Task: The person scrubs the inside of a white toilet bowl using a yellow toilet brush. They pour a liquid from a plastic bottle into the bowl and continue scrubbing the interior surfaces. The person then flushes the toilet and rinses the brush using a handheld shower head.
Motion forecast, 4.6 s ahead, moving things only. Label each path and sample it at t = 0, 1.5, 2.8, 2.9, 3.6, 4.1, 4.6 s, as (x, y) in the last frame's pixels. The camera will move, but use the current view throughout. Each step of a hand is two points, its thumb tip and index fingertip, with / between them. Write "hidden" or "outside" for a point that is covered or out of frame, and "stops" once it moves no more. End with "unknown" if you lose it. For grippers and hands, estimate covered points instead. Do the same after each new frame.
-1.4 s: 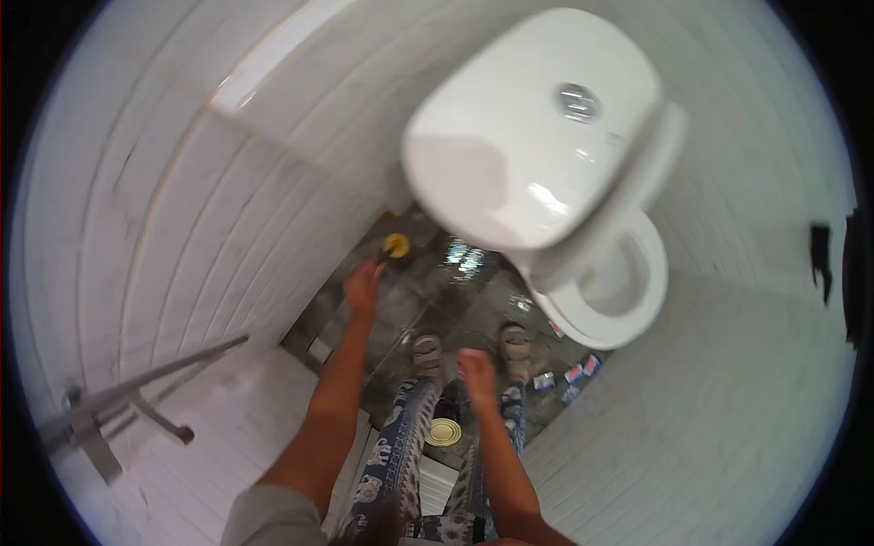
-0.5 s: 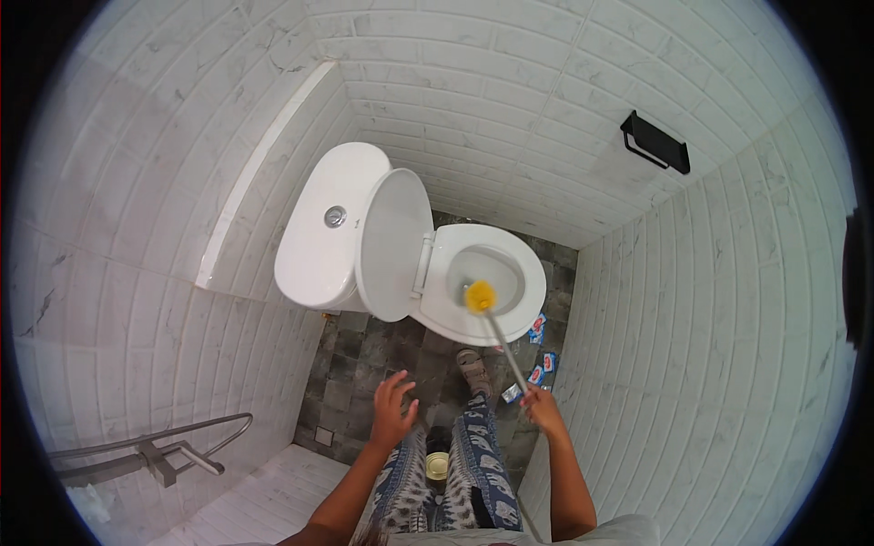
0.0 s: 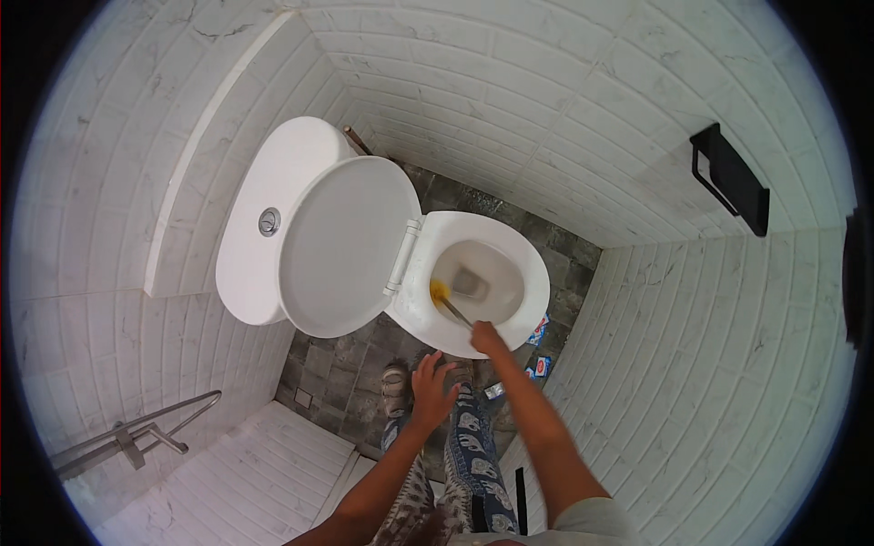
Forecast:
yellow toilet brush: (448, 302) (518, 291) (467, 319) (512, 296) (473, 265) (478, 287) (464, 284)
left hand: (460, 386)/(456, 366) (259, 239)/(270, 215) (432, 395)/(443, 383) (450, 394)/(458, 378) (464, 374)/(459, 357) (455, 349)/(448, 330) (455, 354)/(452, 335)
right hand: (479, 331)/(481, 329) (538, 331)/(539, 331) (519, 337)/(518, 338) (544, 317)/(544, 318) (519, 285)/(521, 279) (519, 315)/(518, 312) (485, 314)/(486, 308)

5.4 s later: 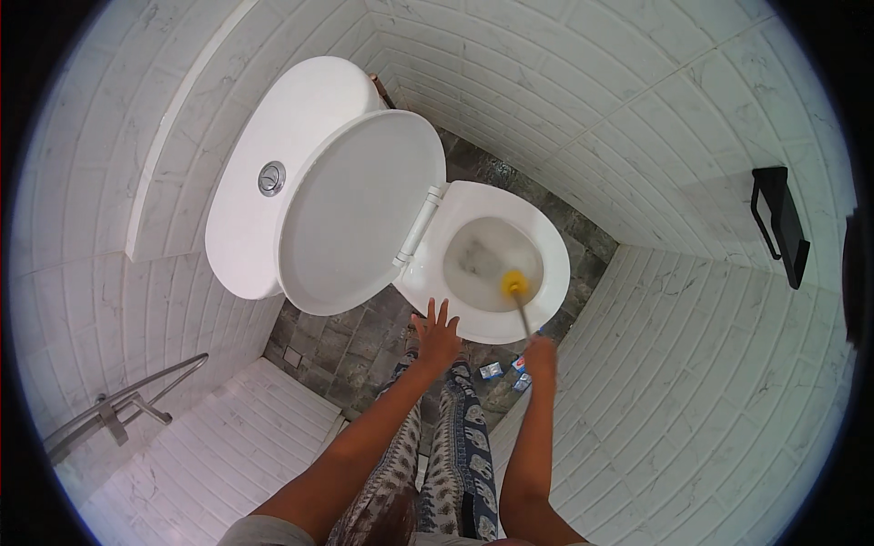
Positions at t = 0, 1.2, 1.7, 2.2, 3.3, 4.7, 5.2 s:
yellow toilet brush: (518, 296) (512, 302) (466, 283) (494, 257) (503, 271) (291, 334) (325, 285)
left hand: (456, 341)/(454, 319) (465, 347)/(457, 319) (463, 348)/(457, 323) (456, 348)/(447, 323) (452, 348)/(447, 325) (302, 338)/(299, 330) (321, 283)/(321, 278)
right hand: (525, 339)/(525, 337) (535, 303)/(536, 301) (501, 305)/(500, 299) (510, 302)/(505, 305) (524, 334)/(525, 322) (351, 308)/(358, 303) (390, 236)/(413, 227)

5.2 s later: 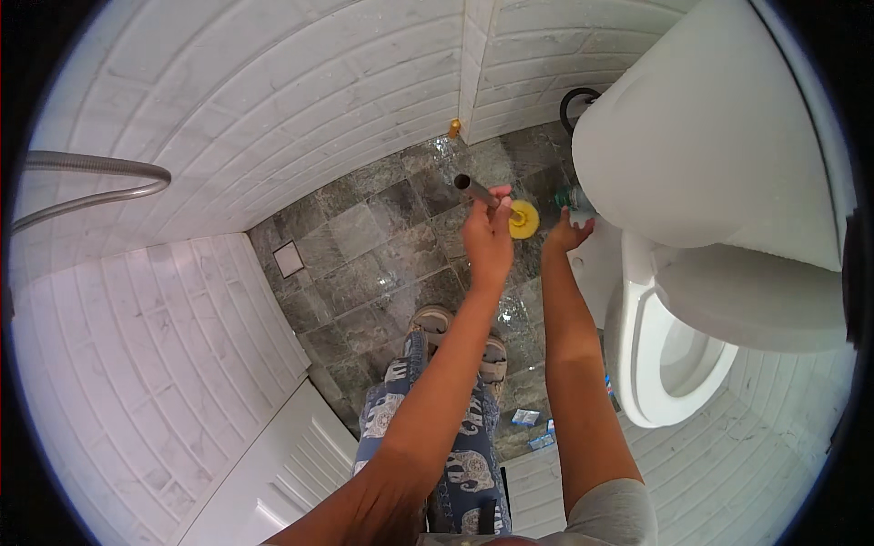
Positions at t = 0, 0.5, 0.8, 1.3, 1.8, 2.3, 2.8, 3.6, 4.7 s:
yellow toilet brush: (508, 212) (515, 214) (458, 237) hidden hidden hidden hidden hidden hidden
plastic bottle of green liquid: (572, 202) (586, 206) (528, 257) (699, 519) hidden hidden hidden hidden hidden
blue bottle cap: hidden (595, 210) (558, 274) (755, 506) hidden hidden hidden hidden hidden
left hand: (506, 203)/(506, 195) (512, 206)/(513, 202) (453, 240)/(460, 231) unknown
right hand: (563, 207)/(591, 219) (570, 202)/(603, 209) (532, 267)/(562, 261) (741, 519)/(746, 485) unknown

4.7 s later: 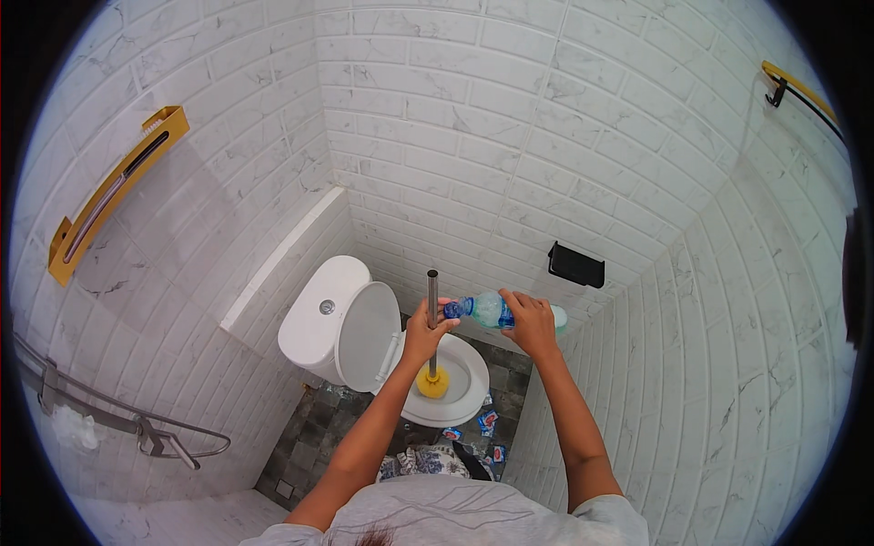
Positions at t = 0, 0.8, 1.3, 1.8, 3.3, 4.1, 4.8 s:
yellow toilet brush: (433, 358) (452, 314) (437, 357) (435, 362) (427, 360) (443, 346) (440, 353)
plastic bottle of green liquid: (503, 311) (508, 325) (507, 326) (511, 316) (504, 329) (492, 329) (573, 265)
blue bottle cap: (449, 311) (464, 312) (463, 310) (460, 311) (468, 307) (471, 302) (592, 235)
left hand: (455, 321)/(446, 302) (464, 322)/(465, 301) (466, 321)/(461, 302) (464, 322)/(462, 300) (472, 325)/(472, 299) (481, 314)/(482, 293) (464, 303)/(453, 274)
right hand: (507, 329)/(505, 292) (507, 348)/(519, 313) (501, 344)/(508, 308) (512, 332)/(510, 299) (502, 349)/(511, 314) (476, 345)/(493, 315) (556, 264)/(579, 247)

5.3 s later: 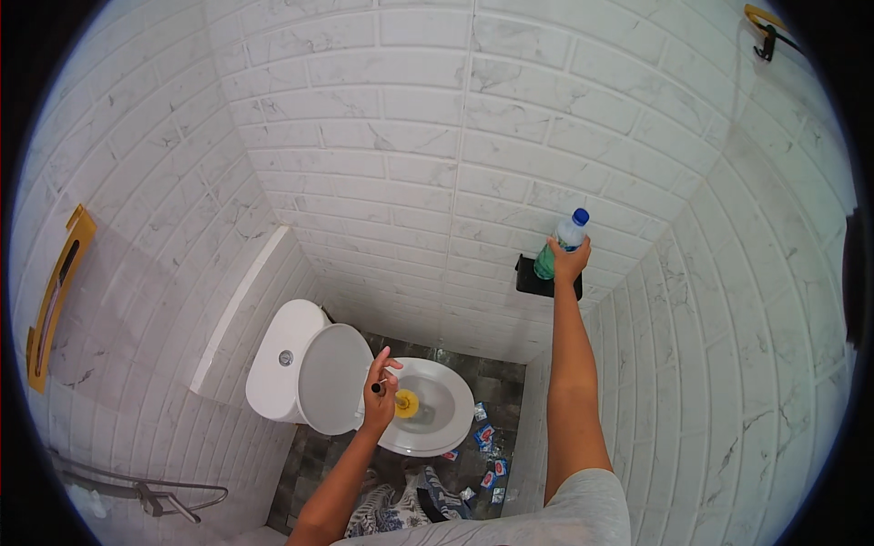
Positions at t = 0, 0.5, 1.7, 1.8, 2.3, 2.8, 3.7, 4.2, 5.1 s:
yellow toilet brush: (400, 400) (412, 400) (417, 412) (404, 417) (407, 427) (420, 411) (403, 425) (416, 404) (404, 416)
left hand: (396, 375)/(387, 350) (432, 394)/(427, 368) (417, 468)/(407, 446) (406, 467)/(395, 447) (404, 453)/(397, 438) (404, 456)/(398, 440) (399, 454)/(391, 439) (406, 454)/(401, 437) (401, 460)/(395, 439)
right hand: (550, 239)/(582, 232) (557, 258)/(598, 252) (427, 430)/(429, 431) (420, 438)/(422, 439) (440, 441)/(442, 442) (428, 429)/(429, 431) (433, 442)/(435, 442) (420, 414)/(423, 417) (443, 426)/(442, 428)

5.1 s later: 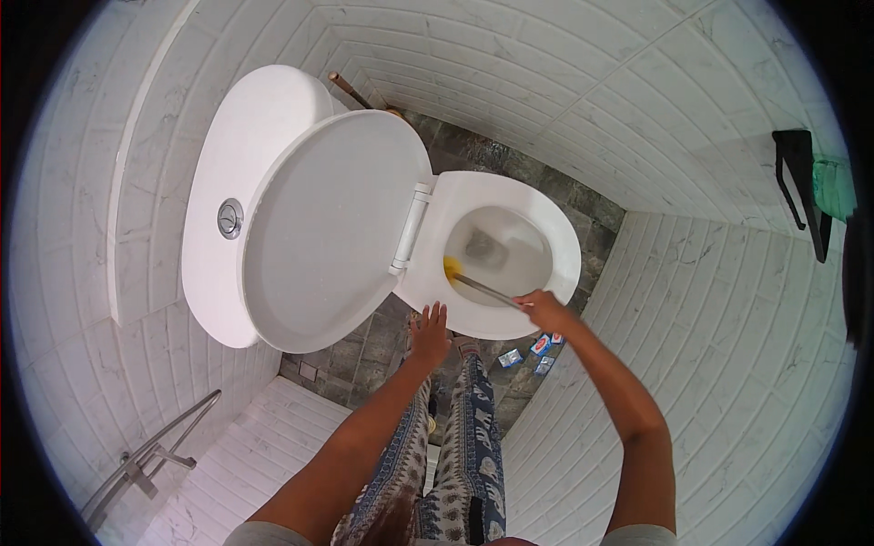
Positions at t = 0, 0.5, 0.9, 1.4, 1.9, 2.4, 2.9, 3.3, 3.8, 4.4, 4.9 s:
yellow toilet brush: (468, 280) (489, 254) (451, 278) (519, 250) (502, 280) (471, 290) (461, 271) (499, 264) (537, 271) (529, 271) (487, 252)
left hand: (450, 342)/(445, 307) (439, 338)/(446, 311) stops
right hand: (528, 314)/(525, 312) (493, 278)/(494, 281) (486, 314)/(481, 304) (518, 307)/(512, 302) (541, 306)/(540, 300) (517, 319)/(516, 316) (502, 312)/(497, 310) (517, 276)/(518, 281) (562, 333)/(554, 320) (565, 307)/(562, 299) (515, 265)/(519, 265)

